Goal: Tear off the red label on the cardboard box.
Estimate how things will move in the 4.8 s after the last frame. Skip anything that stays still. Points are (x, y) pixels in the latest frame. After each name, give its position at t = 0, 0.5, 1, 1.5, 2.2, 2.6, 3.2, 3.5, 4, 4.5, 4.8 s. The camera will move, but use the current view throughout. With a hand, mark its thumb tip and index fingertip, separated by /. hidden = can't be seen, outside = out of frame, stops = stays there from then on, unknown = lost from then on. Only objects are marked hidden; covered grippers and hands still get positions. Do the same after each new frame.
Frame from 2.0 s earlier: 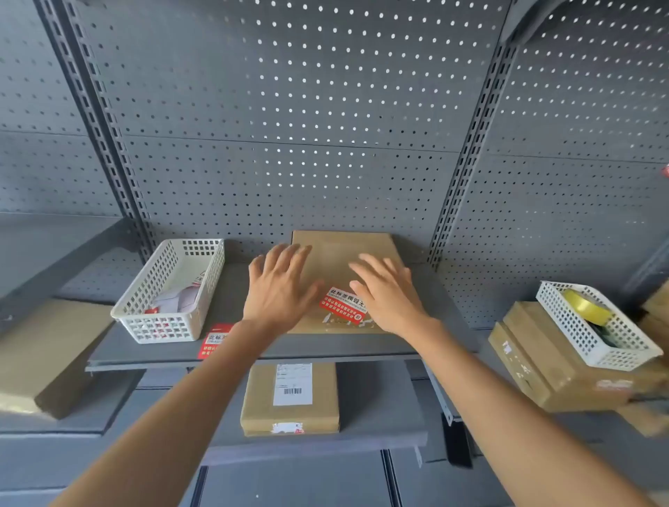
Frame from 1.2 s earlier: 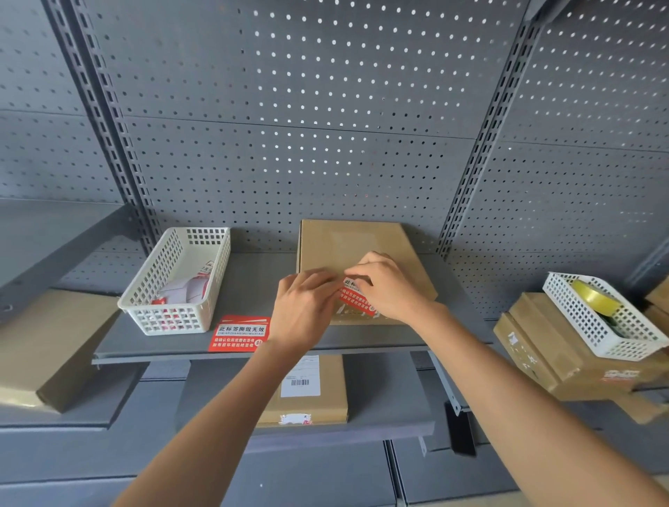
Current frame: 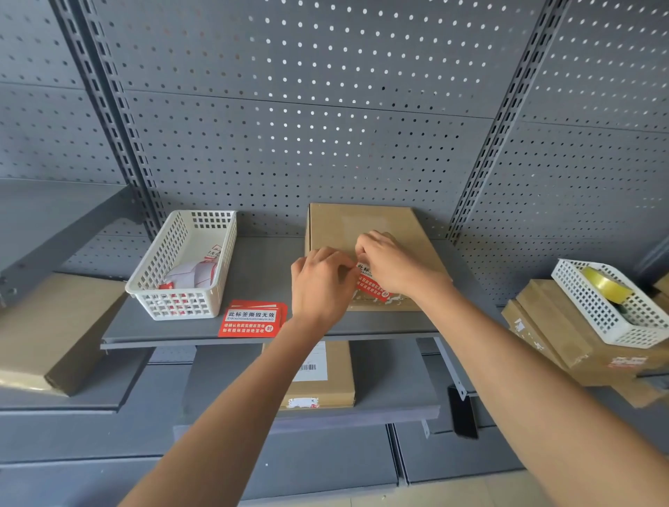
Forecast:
left hand: (354, 267)/(355, 268) (358, 259)/(357, 263) (357, 257)/(357, 261) (365, 257)/(358, 259) (361, 257)/(361, 263) (374, 262)/(369, 249) (376, 265)/(375, 270) (372, 265)/(372, 268) (377, 268)/(377, 265) stops
right hand: (374, 256)/(363, 259) (373, 254)/(366, 256) (369, 265)/(371, 265) (372, 260)/(374, 266) (385, 275)/(386, 277) (384, 271)/(387, 276) (402, 273)/(398, 266) (393, 278)/(395, 280) (391, 275)/(395, 280) (392, 277)/(395, 281) (387, 281)/(389, 271)

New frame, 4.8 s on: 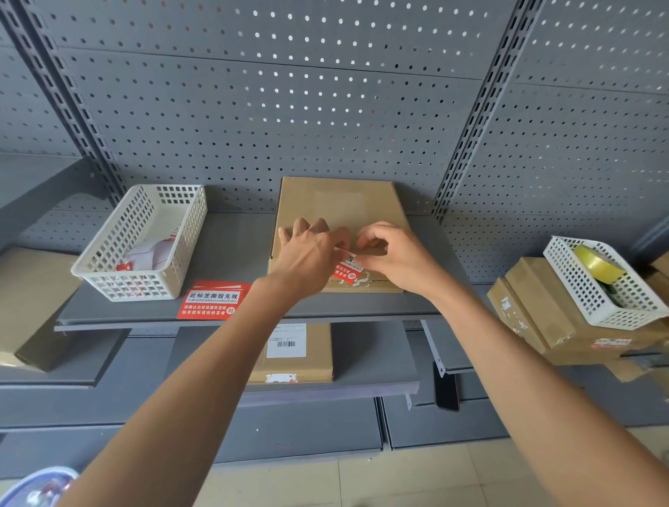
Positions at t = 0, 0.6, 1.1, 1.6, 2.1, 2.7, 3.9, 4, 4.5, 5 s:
red and white label: (347, 267) (345, 266) (339, 264) (336, 263) (330, 265) stops
left hand: (344, 247)/(343, 246) (342, 250)/(345, 247) (319, 252)/(317, 255) (319, 246)/(313, 253) (313, 250)/(312, 252) (315, 263)/(306, 258) (316, 264)/(305, 264) (316, 266)/(304, 266) (313, 266)/(303, 266) (311, 266)/(304, 267)
right hand: (354, 262)/(357, 252) (355, 259)/(359, 261) (357, 260)/(360, 262) (345, 256)/(359, 260) (321, 251)/(325, 255) (325, 252)/(321, 255) (319, 257)/(315, 258) stops

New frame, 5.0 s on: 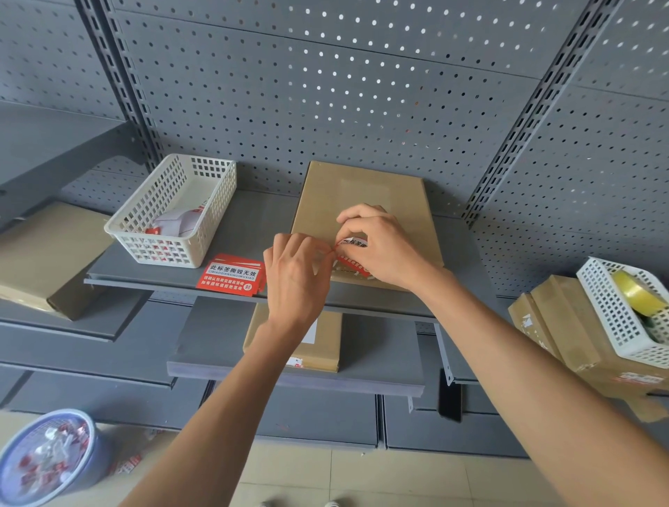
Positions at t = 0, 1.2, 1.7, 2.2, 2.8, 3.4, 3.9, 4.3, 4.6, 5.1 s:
left hand: (332, 253)/(325, 253) (329, 254)/(324, 254) (349, 248)/(341, 238) (340, 248)/(336, 238) (342, 250)/(337, 242) (341, 249)/(334, 243) stops
right hand: (341, 246)/(337, 248) (346, 250)/(349, 250) (348, 248)/(348, 248) (363, 258)/(353, 230) (368, 255)/(370, 257) (368, 254)/(370, 258) (367, 255)/(369, 254) (367, 253)/(369, 253) (371, 253)/(370, 251) (374, 260)/(376, 255)

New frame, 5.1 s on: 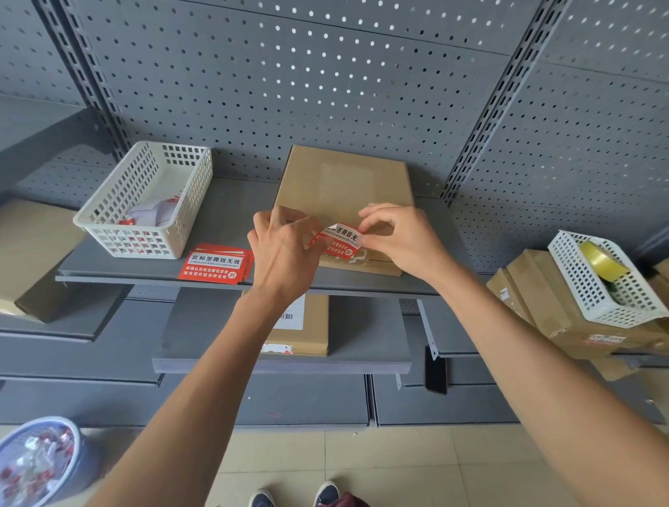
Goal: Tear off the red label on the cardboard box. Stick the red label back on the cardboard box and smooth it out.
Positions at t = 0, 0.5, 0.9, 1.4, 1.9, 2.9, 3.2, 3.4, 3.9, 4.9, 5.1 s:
red and white label: (339, 241) (337, 243) (336, 238) (338, 223) (337, 200) (355, 205) (348, 207) (348, 214) (357, 233) (357, 233) (363, 213)
flat brown cardboard box: (344, 209) (344, 209) (344, 209) (344, 209) (344, 209) (344, 209) (344, 209) (344, 209) (344, 209) (348, 203) (350, 194)
left hand: (326, 232)/(320, 230) (325, 233)/(320, 229) (322, 228)/(316, 223) (319, 218)/(320, 230) (316, 194)/(317, 201) (326, 193)/(320, 189) (322, 196)/(318, 202) (318, 203)/(319, 209) (331, 220)/(329, 227) (331, 223)/(328, 227) (338, 206)/(337, 210)
right hand: (358, 240)/(360, 235) (357, 237)/(361, 243) (355, 234)/(361, 241) (355, 227)/(356, 215) (377, 203)/(381, 190) (378, 210)/(373, 211) (373, 214)/(368, 215) (377, 220)/(367, 220) (382, 238)/(380, 234) (383, 238)/(378, 234) (391, 216)/(383, 222)

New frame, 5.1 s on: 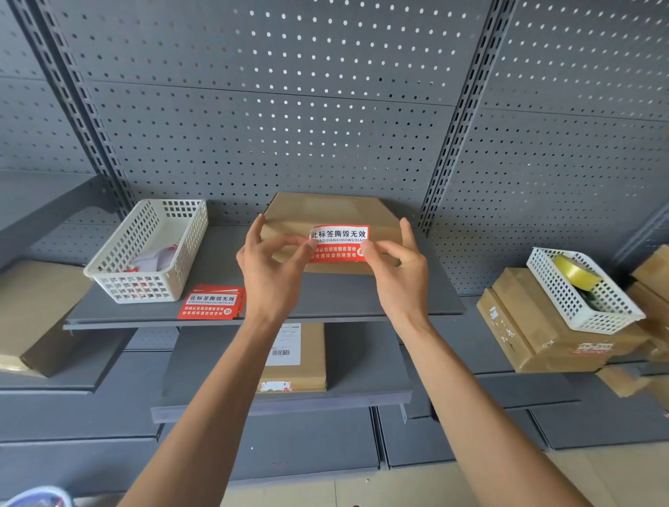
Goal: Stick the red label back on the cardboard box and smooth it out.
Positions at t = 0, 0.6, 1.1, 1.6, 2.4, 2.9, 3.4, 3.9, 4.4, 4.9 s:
red and white label: (339, 244) (346, 200) (339, 196) (339, 204) stops
flat brown cardboard box: (331, 230) (341, 206) (337, 200) stops
left hand: (316, 240)/(315, 243) (324, 196)/(325, 196) (319, 189)/(320, 199) (318, 194)/(319, 204) (318, 197)/(318, 205) (318, 196)/(318, 208) (317, 198)/(316, 210) (316, 200)/(306, 208) (336, 184)/(307, 201) (321, 182)/(308, 198)
right hand: (363, 244)/(358, 250) (367, 198)/(363, 211) (361, 196)/(358, 206) (360, 201)/(359, 217) (357, 202)/(359, 218) (357, 203)/(359, 219) (357, 203)/(364, 222) (358, 204)/(374, 212) (341, 187)/(373, 175) (344, 184)/(373, 176)

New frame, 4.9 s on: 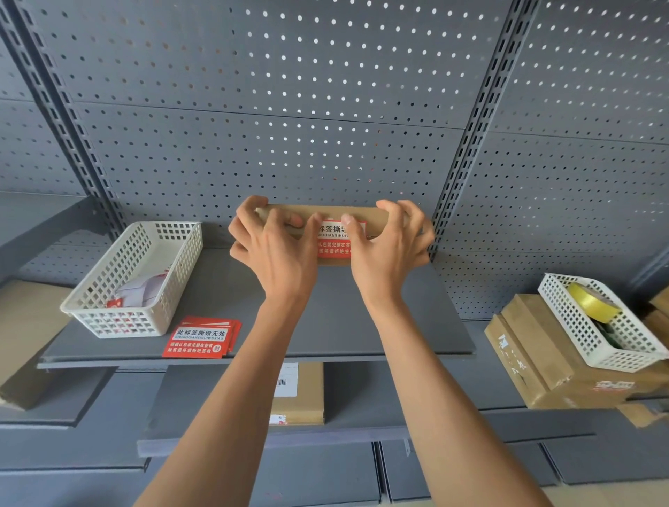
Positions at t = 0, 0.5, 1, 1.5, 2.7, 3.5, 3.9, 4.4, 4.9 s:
left hand: (319, 213)/(305, 230) (306, 214)/(302, 227) (322, 214)/(299, 220) (316, 220)/(306, 220) (310, 225)/(303, 207) (335, 227)/(303, 206) (332, 239)/(302, 204) (349, 236)/(298, 204) (348, 249)/(295, 205)
right hand: (345, 215)/(376, 206) (363, 214)/(375, 206) (359, 211)/(374, 205) (362, 218)/(377, 207) (357, 224)/(376, 196) (345, 221)/(371, 192) (344, 237)/(374, 189) (345, 230)/(372, 189) (344, 249)/(373, 189)

